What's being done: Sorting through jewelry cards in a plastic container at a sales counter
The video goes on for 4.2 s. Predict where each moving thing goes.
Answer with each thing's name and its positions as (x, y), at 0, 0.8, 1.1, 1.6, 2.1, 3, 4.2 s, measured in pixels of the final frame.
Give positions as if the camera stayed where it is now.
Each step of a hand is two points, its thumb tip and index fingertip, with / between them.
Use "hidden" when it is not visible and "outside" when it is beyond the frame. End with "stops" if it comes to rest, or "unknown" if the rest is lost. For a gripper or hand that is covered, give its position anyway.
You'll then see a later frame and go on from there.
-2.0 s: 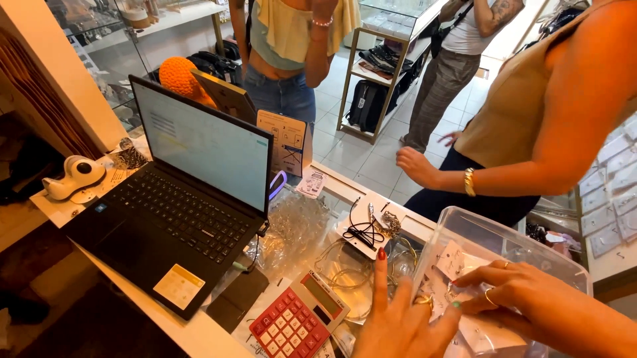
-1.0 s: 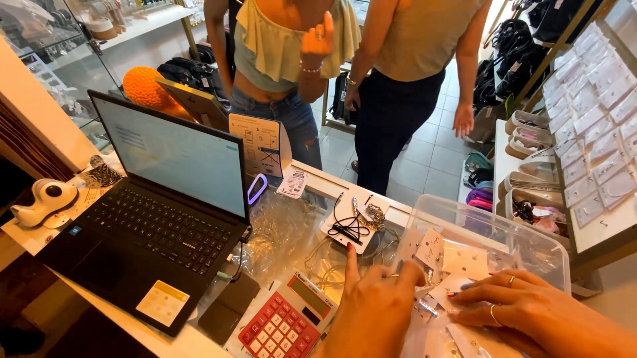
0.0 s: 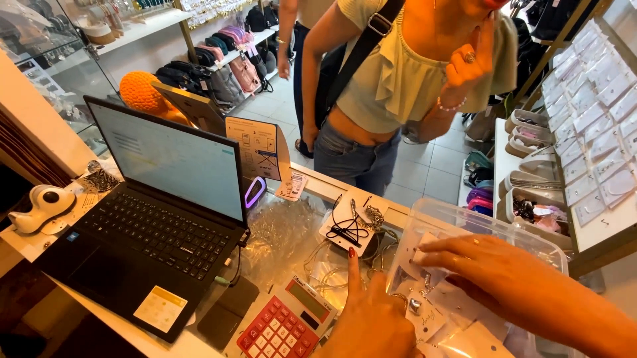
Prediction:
small white earring card: hidden hidden hidden hidden hidden (482, 253) (305, 223)
left hand: (420, 350)/(401, 335) (411, 338)/(407, 331) (407, 336)/(406, 331) (409, 334)/(404, 333) (424, 304)/(423, 298) (453, 278)/(446, 262) (305, 233)/(306, 221)
right hand: (449, 280)/(419, 267) (409, 288)/(419, 262) (428, 256)/(445, 266) (458, 252)/(464, 276) (463, 282)/(459, 251) (497, 249)/(491, 238) (480, 272)/(465, 278)

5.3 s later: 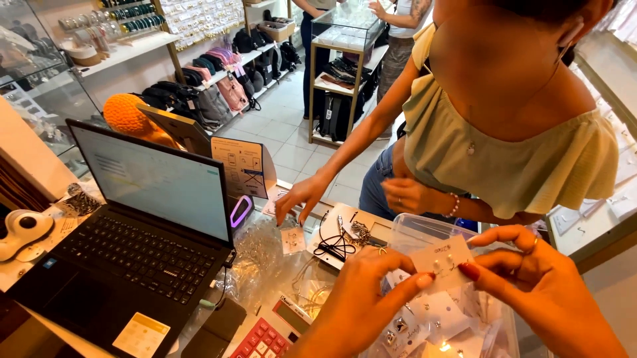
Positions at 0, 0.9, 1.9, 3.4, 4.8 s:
small white earring card: (443, 264) (286, 259) (299, 256) stops
white stud earring card: hidden hidden hidden (467, 289) (291, 269)
left hand: (429, 278)/(417, 274) (276, 264)/(270, 262) (269, 262)/(270, 255) (323, 235)/(327, 233) (276, 271)/(280, 267)
right hand: (472, 272)/(473, 245) (488, 281)/(495, 288) (521, 297)/(517, 302) (496, 283)/(511, 272) (498, 274)/(465, 268)

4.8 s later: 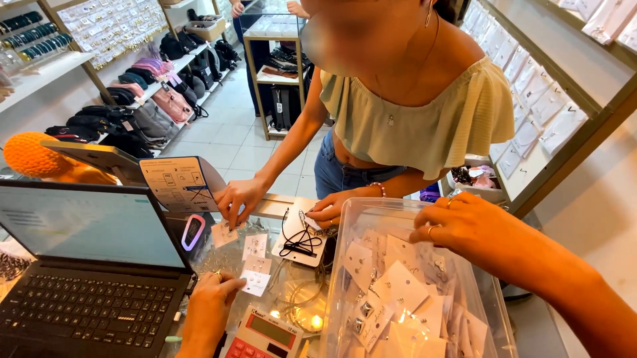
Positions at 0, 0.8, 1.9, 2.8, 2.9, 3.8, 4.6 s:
pearl earring card with lettering: hidden hidden (425, 270) (385, 267) (386, 267) (376, 268) (376, 268)
left hand: (239, 289)/(243, 284) (372, 288)/(409, 279) (365, 283)/(391, 276) (365, 349)/(380, 347) (368, 352)/(375, 354) outside outside
right hand: (445, 242)/(414, 244) (442, 309)/(434, 306) (449, 259)/(431, 252) (433, 275)/(414, 262) (436, 291)/(416, 297) (424, 273)/(410, 259) (417, 330)/(407, 332)

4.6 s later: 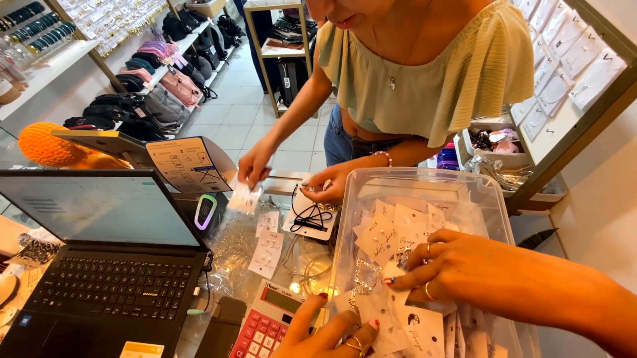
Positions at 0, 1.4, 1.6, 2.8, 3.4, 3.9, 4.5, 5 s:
white stud earring card: hidden (450, 221) (451, 235) (224, 283) (221, 266) (223, 255) stops
earring card in clear sleeve: hidden (416, 312) (414, 303) (210, 317) (211, 294) (184, 300) (216, 310) (241, 280)
left hand: (367, 345)/(373, 329) (386, 295)/(399, 293) (370, 283)/(392, 266) (204, 294)/(203, 313) (195, 282)/(207, 289) (154, 337)/(180, 322) (220, 324)/(232, 328) (224, 291)/(224, 292)
right hand: (425, 301)/(414, 303) (532, 282)/(487, 245) (543, 302)/(491, 263) (372, 254)/(365, 218) (392, 258)/(379, 214) (410, 242)/(391, 212) (406, 243)/(387, 227) (384, 265)/(378, 230)

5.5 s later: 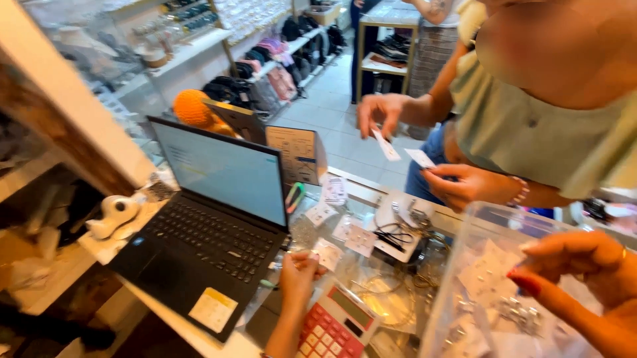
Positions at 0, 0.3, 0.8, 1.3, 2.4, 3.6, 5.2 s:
earring card in clear sleeve: (326, 254) (353, 254) stops
left hand: (316, 257)/(307, 256) (332, 244)/(310, 241) outside outside outside outside (318, 264)/(335, 251)
right hand: (520, 290)/(529, 252) (630, 316)/(623, 293) outside outside/(542, 343) (548, 316)/(516, 313) outside outside

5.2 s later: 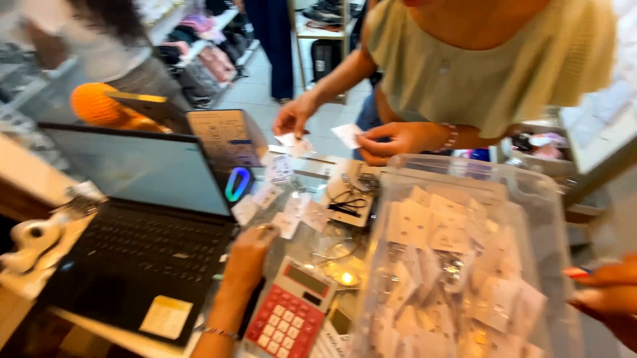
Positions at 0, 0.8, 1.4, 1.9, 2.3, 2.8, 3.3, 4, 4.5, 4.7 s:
left hand: (264, 248)/(280, 231) outside outside outside outside/(453, 355) outside outside outside outside outside
right hand: (580, 309)/(589, 301) (514, 332)/(483, 336) (525, 326)/(539, 351) outside outside outside outside outside outside outside

